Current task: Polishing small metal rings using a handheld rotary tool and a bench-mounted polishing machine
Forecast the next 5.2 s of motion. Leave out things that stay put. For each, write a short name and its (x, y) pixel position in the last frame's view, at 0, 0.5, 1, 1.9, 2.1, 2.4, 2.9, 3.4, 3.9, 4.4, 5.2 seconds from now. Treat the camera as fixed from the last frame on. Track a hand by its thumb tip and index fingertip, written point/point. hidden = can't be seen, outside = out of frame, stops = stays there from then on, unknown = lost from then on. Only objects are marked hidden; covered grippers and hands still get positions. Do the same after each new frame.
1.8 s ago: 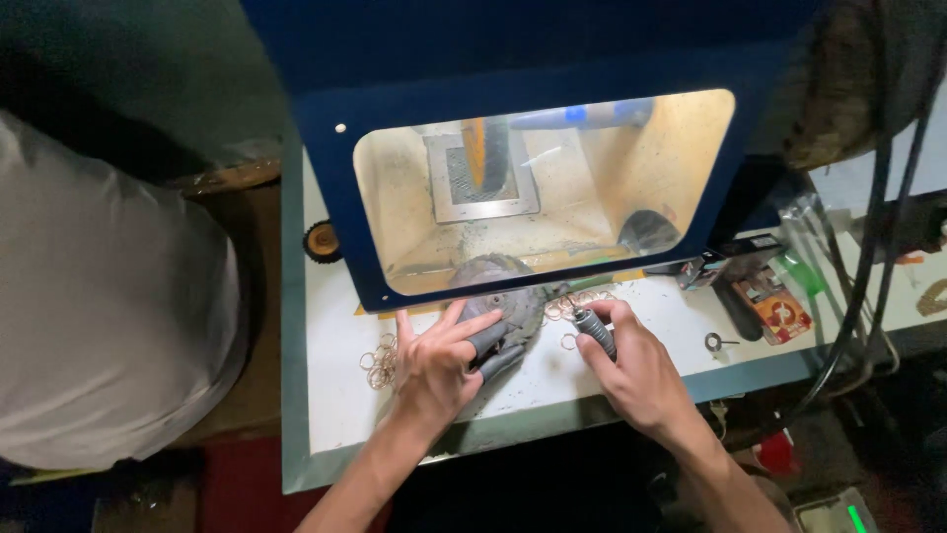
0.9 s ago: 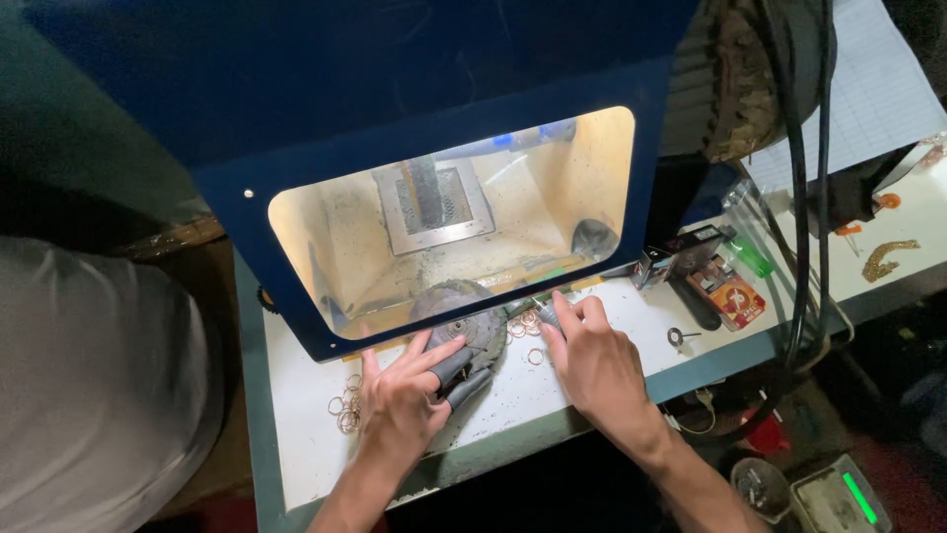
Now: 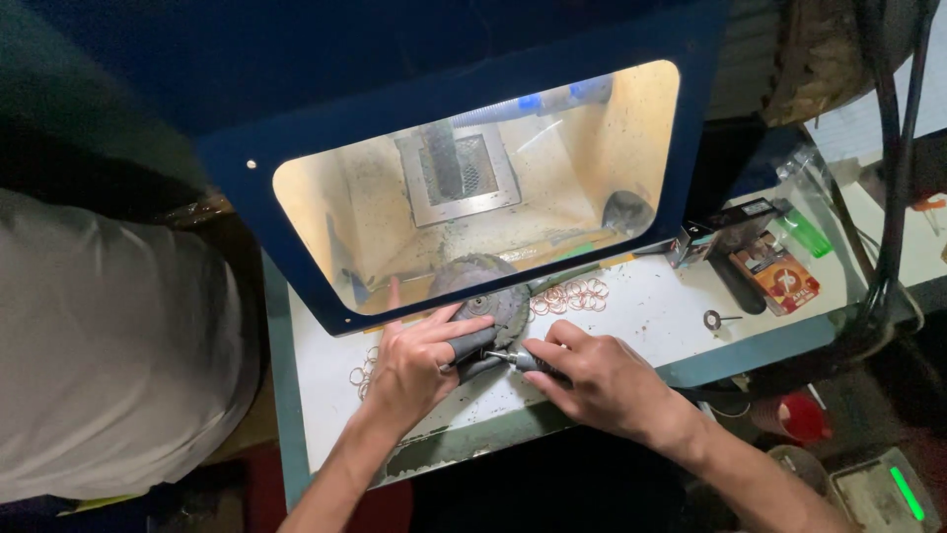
left hand: (484, 362)/(481, 354) (471, 347)/(483, 357) (475, 352)/(489, 353) (491, 356)/(490, 353) stops

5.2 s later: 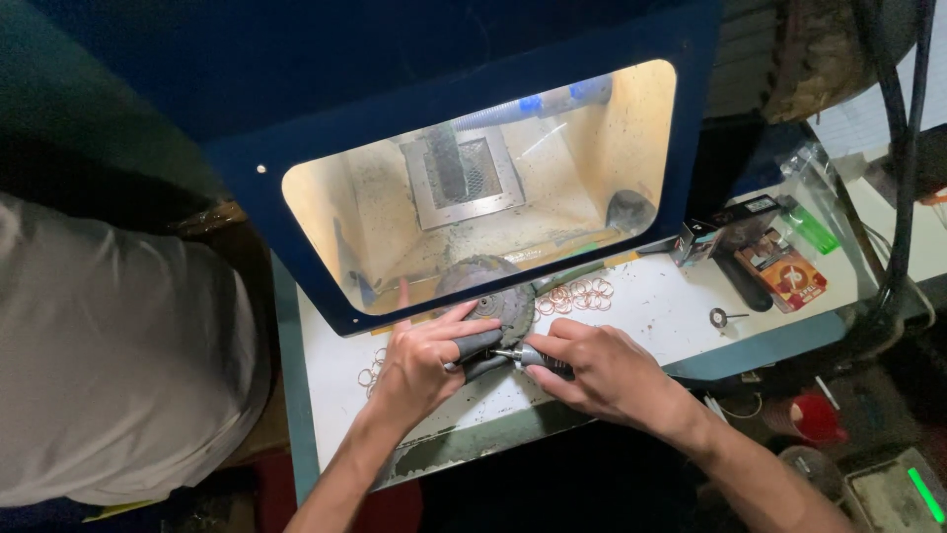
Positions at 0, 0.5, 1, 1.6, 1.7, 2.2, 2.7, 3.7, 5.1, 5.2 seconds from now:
handheld rotary tool: (542, 360) (539, 358) (536, 359) (618, 349) (634, 342) (620, 337) (568, 338) (524, 331) (599, 307) (594, 305)
small metal ring: (490, 352) (489, 353) (489, 353) (461, 363) (456, 364) (433, 372) (426, 374) hidden hidden hidden
left hand: (493, 355)/(496, 351) (493, 356)/(495, 350) (494, 357)/(496, 349) (453, 365)/(455, 396) (450, 364)/(450, 398) (414, 381)/(412, 414) (411, 389)/(391, 373) (459, 419)/(458, 396) (463, 376)/(476, 377) (465, 373)/(479, 372)
right hand: (532, 374)/(528, 352) (531, 374)/(527, 350) (533, 375)/(528, 350) (604, 362)/(603, 322) (621, 352)/(620, 314) (605, 350)/(605, 293) (556, 345)/(543, 282) (505, 352)/(494, 295) (589, 309)/(603, 289) (584, 309)/(600, 287)

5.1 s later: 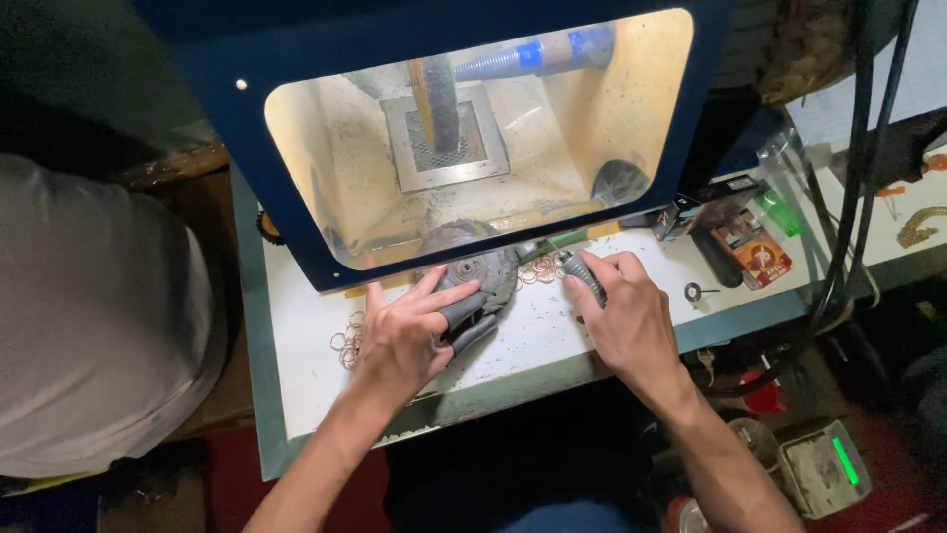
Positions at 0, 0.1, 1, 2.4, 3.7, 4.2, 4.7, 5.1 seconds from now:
handheld rotary tool: (582, 275) (577, 274) (566, 307) (519, 327) stops
left hand: (442, 341)/(456, 342) (444, 338)/(459, 337) (447, 326)/(468, 323) (477, 324)/(482, 317) stops
right hand: (573, 277)/(586, 259) (568, 276)/(583, 257) (547, 313)/(553, 280) (513, 341)/(513, 318) stops

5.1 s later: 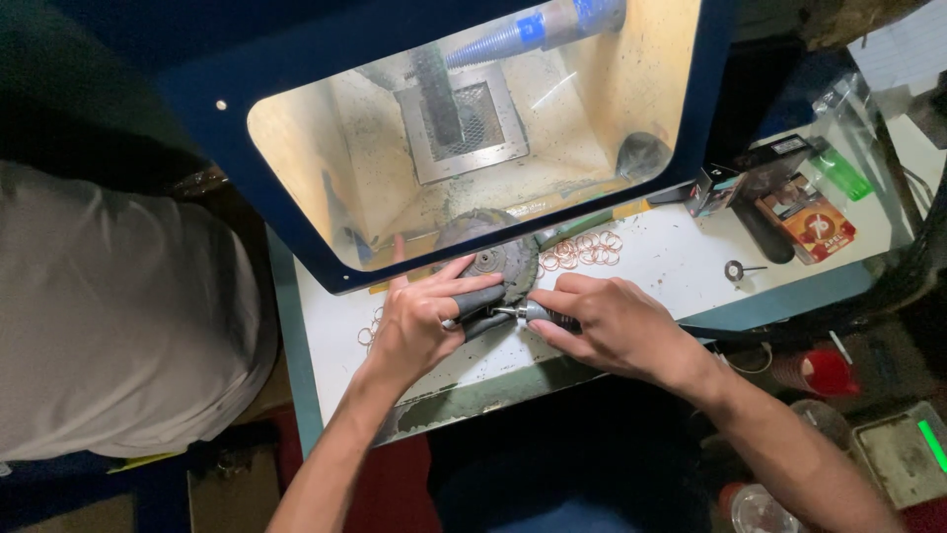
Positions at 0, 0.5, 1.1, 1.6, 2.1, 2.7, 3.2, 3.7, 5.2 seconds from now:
handheld rotary tool: (543, 314) (541, 315) (541, 313) (542, 314) (543, 313) (543, 314) (558, 319) (594, 310) (611, 308)
left hand: (496, 316)/(500, 307) (493, 316)/(499, 308) (492, 318)/(497, 311) (491, 317)/(496, 310) (491, 316)/(495, 309) (493, 315)/(497, 308) (498, 320)/(499, 306) (495, 312)/(501, 309) (392, 352)/(399, 356)
right hand: (536, 326)/(528, 305) (534, 326)/(534, 307) (534, 327)/(529, 303) (535, 327)/(524, 303) (536, 326)/(526, 305) (532, 326)/(525, 303) (548, 331)/(539, 304) (579, 318)/(576, 293) (618, 330)/(605, 282)

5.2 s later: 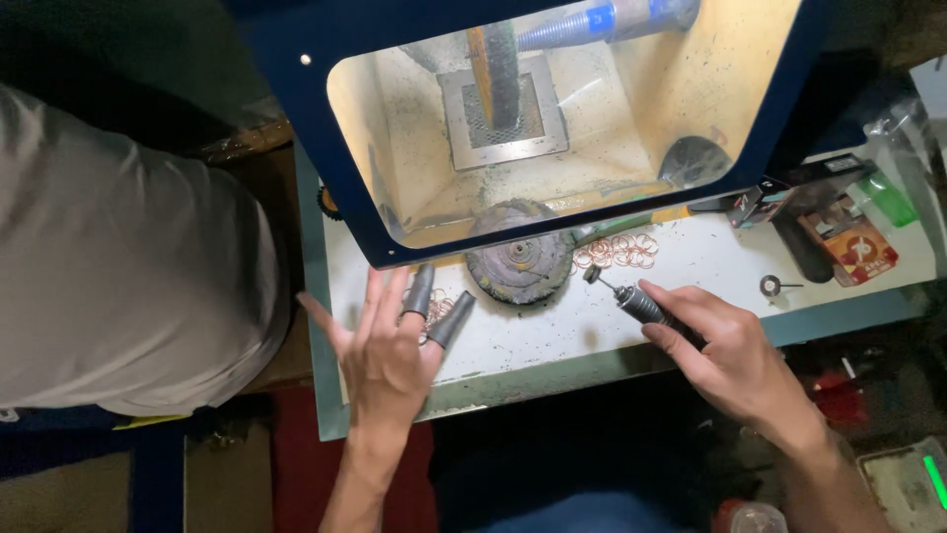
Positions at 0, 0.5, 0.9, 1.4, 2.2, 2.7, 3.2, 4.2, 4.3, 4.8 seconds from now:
handheld rotary tool: (647, 309) (631, 259) (612, 251) (582, 272) (611, 268) (636, 257) (641, 265) (572, 313) (570, 313) (563, 309)
left hand: (420, 334)/(427, 338) (460, 354)/(471, 340) (477, 397)/(486, 391) (511, 348)/(511, 319) (507, 323)/(510, 318) (509, 321)/(511, 320) (514, 320)/(515, 314) (503, 303)/(521, 304) (504, 304)/(523, 303) (509, 305)/(528, 300)
right hand: (652, 332)/(642, 283) (622, 279)/(628, 222) (608, 268)/(619, 228) (565, 291)/(568, 233) (598, 273)/(612, 241) (633, 263)/(641, 242) (637, 272)/(650, 243) (566, 327)/(568, 299) stops

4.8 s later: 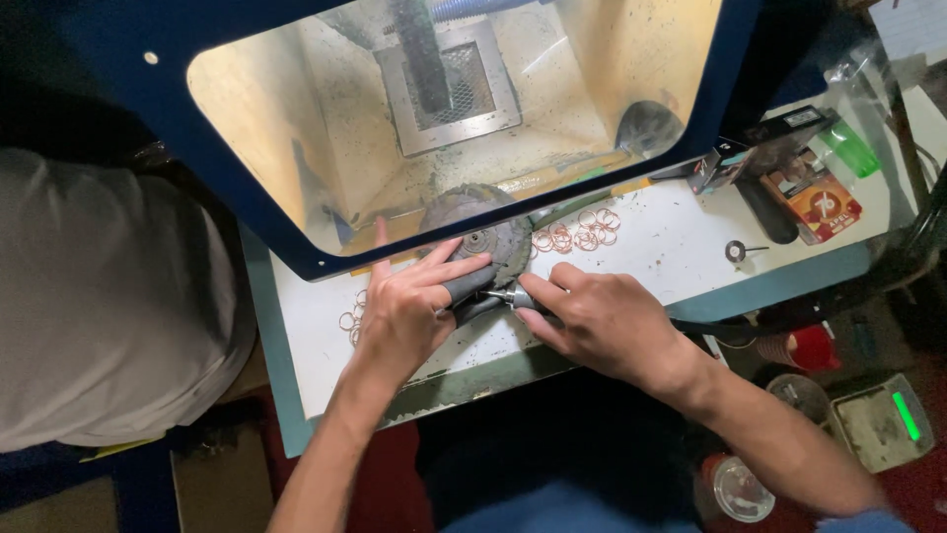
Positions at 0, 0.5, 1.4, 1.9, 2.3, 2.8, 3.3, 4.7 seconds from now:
handheld rotary tool: (527, 298) (530, 300) (529, 299) (530, 298) (528, 298) (529, 297) (535, 301) (598, 304)
left hand: (470, 299)/(488, 293) (479, 299)/(489, 292) stops
right hand: (526, 317)/(525, 282) (529, 319)/(522, 280) (527, 315)/(520, 281) (527, 312)/(520, 280) (527, 312)/(520, 281) (525, 309)/(521, 282) (530, 311)/(523, 286) (576, 313)/(578, 283)

